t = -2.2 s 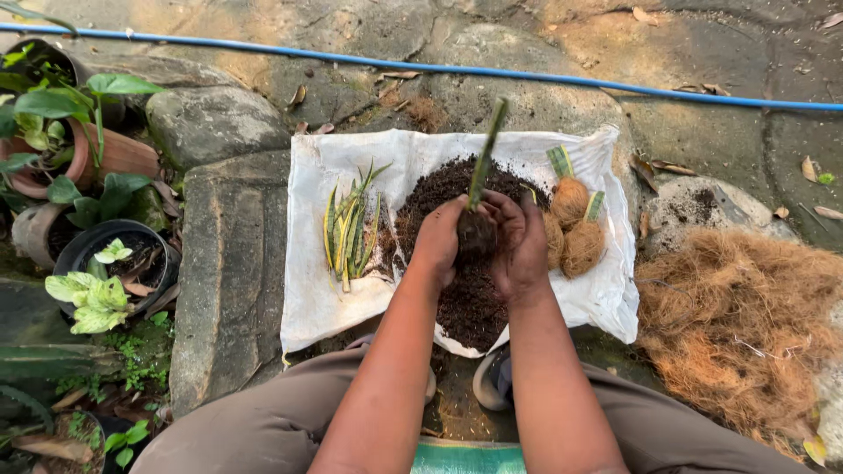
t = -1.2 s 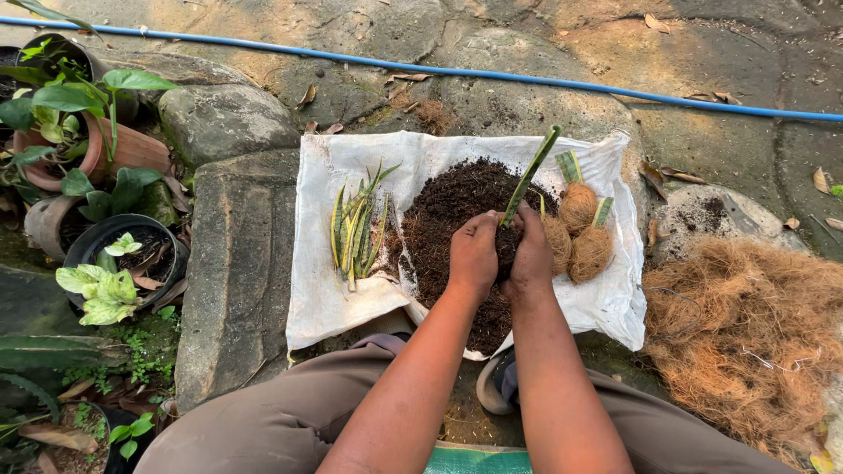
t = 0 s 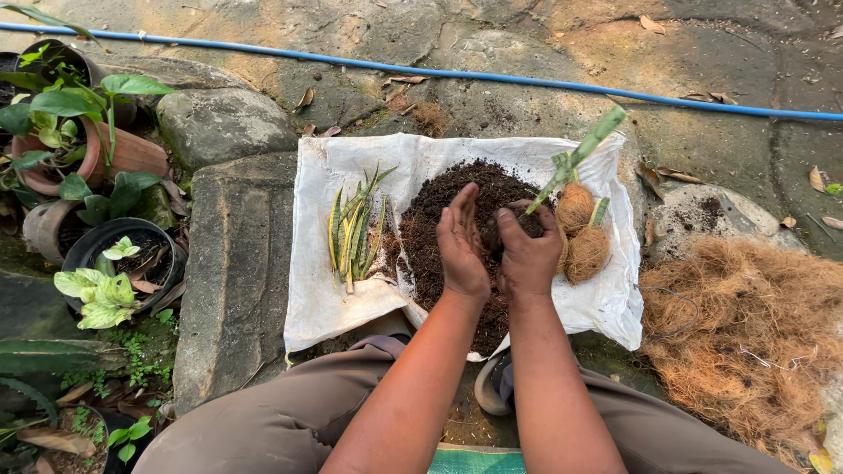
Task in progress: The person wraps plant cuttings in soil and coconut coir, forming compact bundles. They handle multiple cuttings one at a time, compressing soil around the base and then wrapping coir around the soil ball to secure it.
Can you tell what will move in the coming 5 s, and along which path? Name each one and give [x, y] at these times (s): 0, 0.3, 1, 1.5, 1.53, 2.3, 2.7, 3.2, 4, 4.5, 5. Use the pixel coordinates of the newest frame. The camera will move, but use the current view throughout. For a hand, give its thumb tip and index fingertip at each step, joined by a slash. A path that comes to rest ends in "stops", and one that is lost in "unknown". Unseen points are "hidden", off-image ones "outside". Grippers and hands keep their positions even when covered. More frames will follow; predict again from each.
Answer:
snake plant cutting with soil ball: [523, 220] [506, 226] [499, 229] [490, 231] [484, 230] [513, 231] [508, 228] [497, 228] [483, 227] stops
left hand: [445, 212]/[474, 186] [464, 203]/[492, 190] [484, 217]/[497, 218] [462, 209]/[488, 212] [453, 208]/[485, 209] [464, 195]/[479, 183] [504, 203]/[506, 200] [490, 202]/[494, 200] [485, 211]/[480, 199] stops
right hand: [504, 214]/[516, 206] [480, 221]/[489, 213] [518, 213]/[491, 204] [548, 206]/[506, 187] [555, 206]/[513, 184] [526, 212]/[523, 202] [545, 204]/[513, 189] [552, 205]/[499, 191] [506, 203]/[482, 190] [506, 204]/[491, 183] [503, 210]/[490, 189]

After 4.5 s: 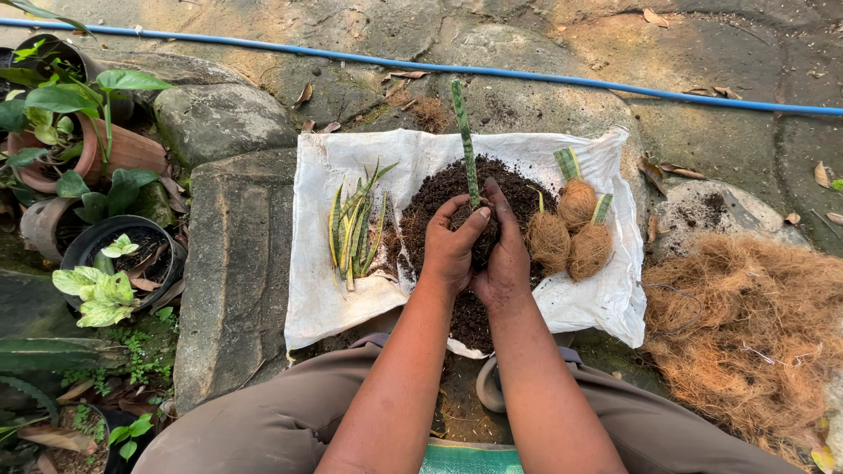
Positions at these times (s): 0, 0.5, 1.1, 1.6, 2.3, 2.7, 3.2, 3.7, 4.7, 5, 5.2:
snake plant cutting with soil ball: [479, 228] [479, 228] [482, 227] [493, 224] [487, 219] [482, 222] [489, 222] [490, 223] [473, 224] [493, 217] [508, 219]
left hand: [483, 213]/[475, 198] [483, 215]/[476, 200] [485, 215]/[478, 202] [479, 208]/[494, 212] [469, 208]/[481, 207] [466, 210]/[481, 211] [471, 208]/[485, 192] [475, 212]/[467, 182] [438, 203]/[468, 194] [445, 218]/[457, 175] [471, 231]/[460, 181]
right hand: [501, 202]/[487, 181] [498, 208]/[486, 186] [511, 208]/[491, 188] [518, 203]/[485, 205] [509, 203]/[480, 204] [501, 204]/[475, 205] [507, 204]/[481, 206] [505, 208]/[480, 205] [533, 205]/[498, 182] [476, 209]/[479, 199] [483, 211]/[492, 209]

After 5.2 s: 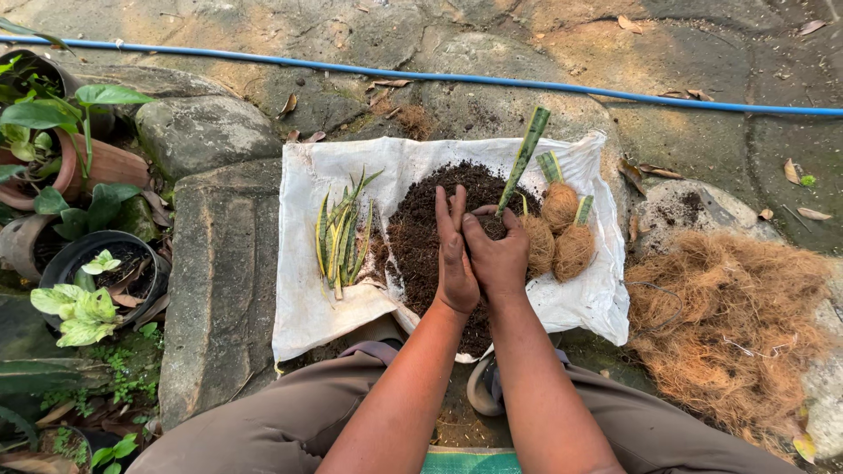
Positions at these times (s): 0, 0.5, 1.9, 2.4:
snake plant cutting with soil ball: [493, 224] [488, 231] [432, 216] [439, 223]
left hand: [456, 237]/[444, 188] [473, 211]/[484, 207] [417, 198]/[427, 191] [417, 207]/[438, 194]
right hand: [468, 217]/[477, 214] [526, 204]/[497, 190] [458, 299]/[467, 281] [450, 327]/[442, 296]

